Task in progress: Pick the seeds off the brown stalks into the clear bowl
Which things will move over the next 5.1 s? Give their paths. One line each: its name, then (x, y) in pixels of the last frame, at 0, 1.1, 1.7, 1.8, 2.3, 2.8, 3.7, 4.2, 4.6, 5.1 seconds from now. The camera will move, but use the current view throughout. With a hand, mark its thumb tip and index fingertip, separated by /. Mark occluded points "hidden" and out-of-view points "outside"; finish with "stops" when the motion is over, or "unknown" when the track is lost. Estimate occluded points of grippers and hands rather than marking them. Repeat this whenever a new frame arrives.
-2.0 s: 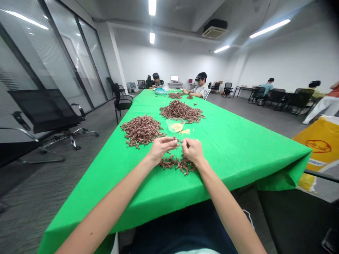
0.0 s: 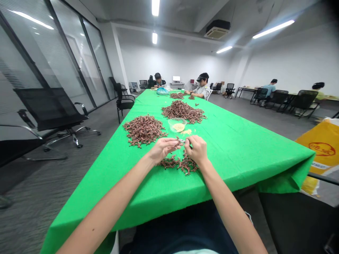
brown seed stalk: (179, 141) (179, 141) (179, 139) (178, 139) (179, 139) (179, 140) (171, 141) (159, 131) (146, 122) hidden
left hand: (177, 143)/(179, 141) (177, 143)/(179, 140) (178, 143)/(178, 139) (178, 143)/(178, 139) (179, 143)/(179, 140) (179, 145)/(178, 140) (174, 142)/(171, 140) (163, 133)/(158, 131) (152, 126)/(150, 122) (167, 151)/(168, 149)

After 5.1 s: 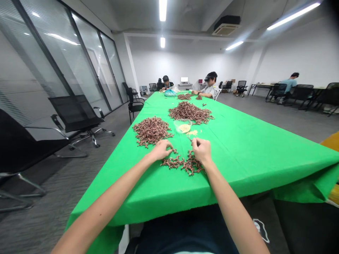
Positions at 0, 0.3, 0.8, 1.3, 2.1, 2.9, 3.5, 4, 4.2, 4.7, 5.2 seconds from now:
small metal snips: (191, 140) (190, 142) (187, 144) (190, 142) (189, 144) (186, 147) (186, 148) (184, 147) stops
brown seed stalk: (174, 151) (174, 149) (175, 146) (178, 146) (174, 143) (176, 146) (176, 147) (174, 144) (174, 142) (173, 142) (174, 147)
left hand: (172, 151)/(173, 149) (173, 149)/(174, 147) (179, 149)/(178, 143) (181, 148)/(182, 142) (178, 146)/(179, 142) (179, 148)/(181, 146) (179, 149)/(181, 147) (180, 148)/(179, 144) (179, 147)/(178, 143) (179, 146)/(178, 142) (178, 146)/(176, 145)
right hand: (193, 139)/(193, 148) (192, 140)/(192, 149) (182, 148)/(181, 147) (183, 147)/(183, 146) (188, 147)/(187, 144) (188, 147)/(186, 147) (188, 147)/(187, 149) (186, 146)/(185, 153) stops

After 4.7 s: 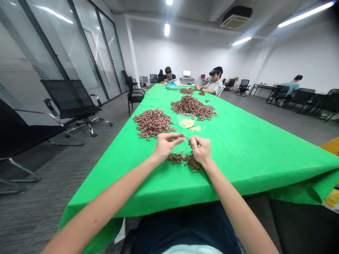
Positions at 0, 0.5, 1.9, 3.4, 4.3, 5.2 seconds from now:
small metal snips: (190, 140) (190, 139) (190, 141) (189, 140) (184, 126) (186, 129)
brown seed stalk: (182, 136) (183, 141) (184, 142) (177, 143) (168, 142) (172, 139)
left hand: (185, 140)/(184, 136) (184, 140)/(181, 140) (185, 142)/(185, 139) (180, 139)/(178, 139) (171, 137)/(171, 137) (179, 136)/(174, 137)
right hand: (192, 139)/(189, 145) (193, 139)/(191, 146) (193, 141)/(191, 142) (192, 139)/(190, 143) (181, 124)/(179, 125) (182, 128)/(179, 129)

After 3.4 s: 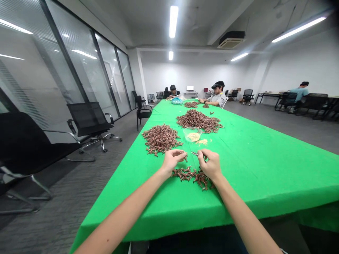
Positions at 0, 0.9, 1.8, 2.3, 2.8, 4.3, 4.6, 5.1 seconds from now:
small metal snips: (197, 155) (191, 141) (193, 143) (195, 142) (194, 143) (192, 144) (192, 144) (198, 143)
brown seed stalk: (185, 157) (176, 156) (180, 154) (179, 155) (181, 155) (182, 154) (182, 156) (170, 142)
left hand: (188, 153)/(186, 153) (179, 151)/(179, 151) (187, 151)/(182, 152) (190, 155)/(185, 153) (190, 157)/(187, 154) (187, 152)/(186, 154) (184, 152)/(186, 153) (174, 141)/(176, 139)
right hand: (200, 153)/(198, 158) (188, 139)/(186, 139) (189, 143)/(186, 144) (191, 142)/(189, 145) (191, 143)/(192, 150) (190, 146)/(192, 153) (190, 146)/(191, 152) (195, 144)/(197, 149)

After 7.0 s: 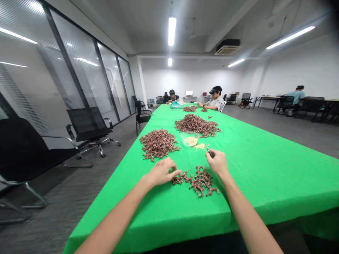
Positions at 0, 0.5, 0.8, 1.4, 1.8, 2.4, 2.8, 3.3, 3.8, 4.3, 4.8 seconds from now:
small metal snips: (209, 151) (209, 152) (200, 148) (199, 151) (196, 156) (196, 156) (196, 156) (196, 156) (196, 155) (196, 155) (193, 160)
brown seed stalk: hidden hidden hidden hidden (190, 171) (190, 175) (189, 175) (187, 170) (186, 172) (186, 167) (186, 165)
left hand: (181, 173)/(176, 173) (184, 178)/(181, 177) (178, 163)/(177, 168) (191, 180)/(187, 175) (189, 174)/(187, 172) (191, 182)/(194, 174) (190, 178)/(192, 175) (185, 172)/(189, 171) (184, 176)/(185, 176) (186, 173)/(184, 169) (186, 171)/(187, 164)
right hand: (207, 153)/(210, 160) (207, 154)/(210, 161) (197, 151)/(200, 156) (197, 153)/(200, 159) (193, 157)/(196, 162) (194, 157)/(195, 161) (194, 157)/(196, 161) (193, 158)/(195, 161) (194, 158)/(195, 160) (194, 156)/(195, 158) (191, 163)/(191, 164)

